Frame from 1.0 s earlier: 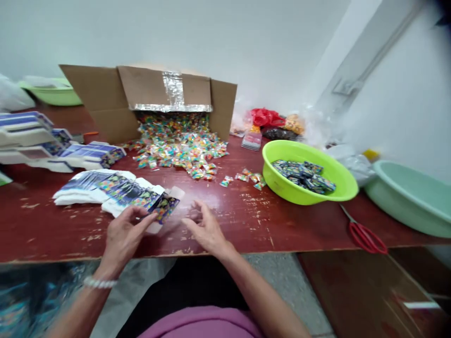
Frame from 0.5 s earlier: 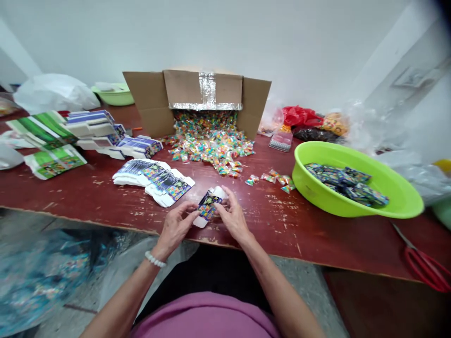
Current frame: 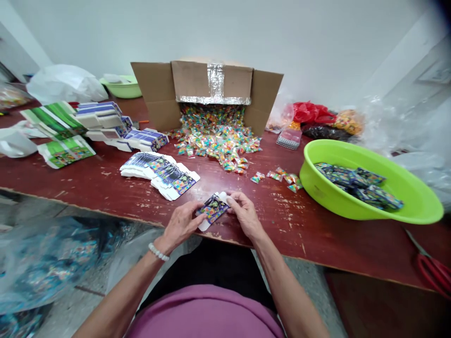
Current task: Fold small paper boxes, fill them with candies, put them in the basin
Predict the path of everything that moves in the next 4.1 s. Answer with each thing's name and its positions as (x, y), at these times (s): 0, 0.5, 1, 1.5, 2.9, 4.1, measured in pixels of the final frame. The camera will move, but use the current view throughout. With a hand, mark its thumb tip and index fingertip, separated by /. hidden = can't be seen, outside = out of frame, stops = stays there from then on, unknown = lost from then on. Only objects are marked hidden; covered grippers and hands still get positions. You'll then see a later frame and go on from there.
small printed paper box: (213, 209) (214, 239) (210, 235) (217, 228) (211, 239) (177, 287)
left hand: (208, 215)/(208, 208) (220, 243)/(230, 243) (224, 241)/(224, 240) unknown
right hand: (229, 200)/(229, 202) (231, 215)/(231, 218) (218, 230)/(214, 230) (223, 220)/(227, 208) (218, 222)/(220, 222) (252, 183)/(248, 180)

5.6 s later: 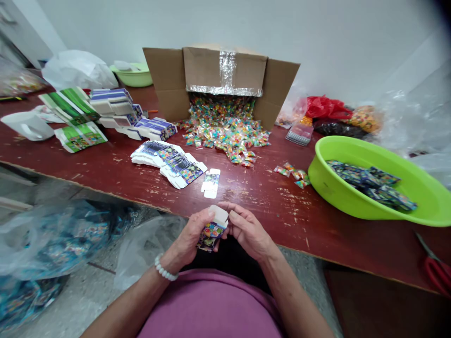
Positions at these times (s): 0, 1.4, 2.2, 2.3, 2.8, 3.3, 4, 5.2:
small printed paper box: (211, 183) (211, 183) (212, 179) (212, 181) (222, 206) (220, 224) stops
left hand: (217, 212)/(226, 222) (213, 204)/(221, 202) (216, 186)/(206, 182) (216, 186)/(206, 178) (227, 207)/(222, 205) (230, 238)/(229, 241) (231, 249)/(226, 240) (222, 217)/(219, 209)
right hand: (226, 215)/(218, 209) (205, 245)/(210, 211) (262, 189)/(266, 172) (235, 201)/(236, 185) (227, 197)/(231, 184) (226, 210)/(227, 201) (225, 231)/(226, 221) (227, 209)/(226, 201)

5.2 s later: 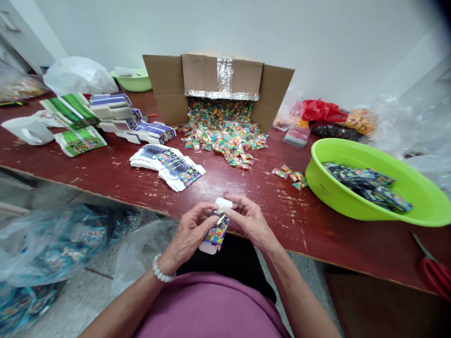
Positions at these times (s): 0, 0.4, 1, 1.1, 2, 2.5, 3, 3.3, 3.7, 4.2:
small printed paper box: (217, 227) (214, 231) (216, 230) (218, 230) (187, 263) (191, 228) (227, 223) (228, 223) (218, 227) (215, 227)
small clear candy packet: hidden hidden (297, 176) (297, 176) (280, 181) (273, 182) (239, 210) (236, 212) hidden hidden
small clear candy packet: (300, 185) (300, 185) (300, 185) (300, 185) (284, 193) (275, 198) stops
left hand: (220, 219)/(217, 211) (212, 207)/(226, 229) (218, 213)/(227, 222) (219, 214)/(228, 219) (187, 259)/(193, 247) (195, 227)/(199, 219) (233, 231)/(238, 220) (234, 232)/(238, 219) (221, 207)/(230, 218) (219, 208)/(224, 213)
right hand: (225, 211)/(224, 203) (225, 213)/(223, 218) (226, 214)/(224, 217) (227, 217)/(223, 221) (275, 181)/(275, 173) (274, 177)/(272, 180) (240, 201)/(237, 202) (236, 203)/(232, 204) (231, 214)/(230, 202) (231, 217)/(232, 208)

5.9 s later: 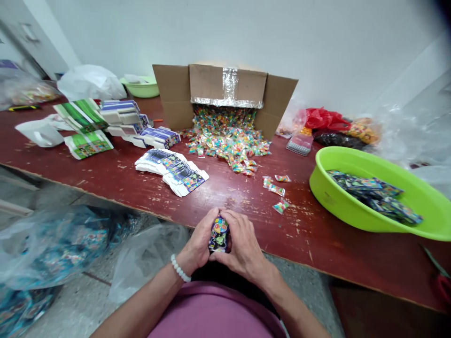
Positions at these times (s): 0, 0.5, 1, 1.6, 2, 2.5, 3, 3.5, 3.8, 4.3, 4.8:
small printed paper box: (219, 234) (371, 160) hidden hidden hidden hidden hidden hidden hidden hidden hidden
small printed paper box: (195, 179) (195, 179) (201, 188) (214, 202) (210, 212) (216, 213) (213, 224) (213, 222) (211, 216) (223, 218) (225, 234)
left hand: (221, 209)/(228, 212) (192, 187)/(182, 180) (195, 187)/(190, 187) (210, 201)/(208, 201) (212, 198)/(216, 206) (203, 189)/(203, 186) (217, 243)/(223, 234) (218, 235)/(222, 229) (223, 225)/(222, 223) (222, 222)/(215, 204) (224, 221)/(222, 218)
right hand: (213, 256)/(219, 214) (332, 173)/(416, 142) (229, 202)/(234, 188) (221, 199)/(223, 201) (221, 201)/(222, 204) (228, 204)/(230, 206) (224, 222)/(225, 222) (222, 242)/(212, 232) (224, 218)/(225, 203) (233, 212)/(233, 217) (231, 213)/(229, 213)

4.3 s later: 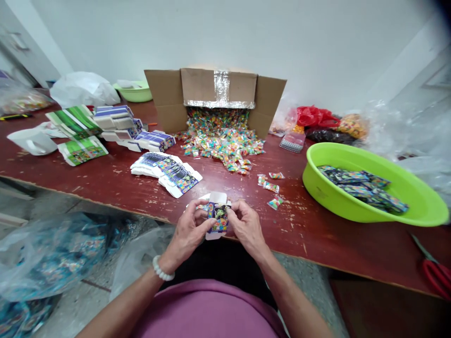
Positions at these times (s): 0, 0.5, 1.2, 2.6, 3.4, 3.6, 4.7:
small printed paper box: (218, 216) (220, 231) (216, 235) (215, 222) (227, 232) (224, 231) (219, 236)
small clear candy packet: (275, 202) (275, 202) (275, 202) (262, 205) hidden hidden hidden
left hand: (217, 220)/(210, 204) (218, 219)/(217, 216) (215, 212)/(226, 224) (221, 213)/(215, 203) (232, 236)/(236, 226) (225, 213)/(234, 217) (224, 211)/(234, 214)
right hand: (227, 210)/(228, 215) (225, 210)/(224, 211) (222, 217)/(220, 217) (262, 202)/(264, 201) (235, 217)/(234, 219) (240, 212)/(237, 205) (228, 224)/(226, 224)

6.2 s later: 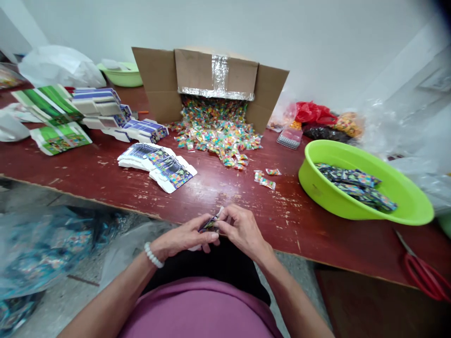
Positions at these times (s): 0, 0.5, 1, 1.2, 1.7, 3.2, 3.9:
small printed paper box: (212, 223) (214, 226) (218, 221) (217, 222) (214, 237) (212, 221) (214, 215)
small clear candy packet: (267, 183) (267, 183) (267, 183) (267, 183) (267, 183) (267, 181) (236, 213)
left hand: (219, 236)/(218, 231) (228, 243)/(223, 245) (219, 225)/(212, 205) (220, 226)/(215, 206) (218, 223)/(215, 209) (219, 216)/(216, 208) (217, 211)/(205, 205)
right hand: (218, 221)/(220, 226) (218, 230)/(221, 221) (224, 215)/(228, 200) (225, 214)/(224, 208) (224, 216)/(222, 217) (268, 180)/(270, 176) (237, 217)/(235, 216)

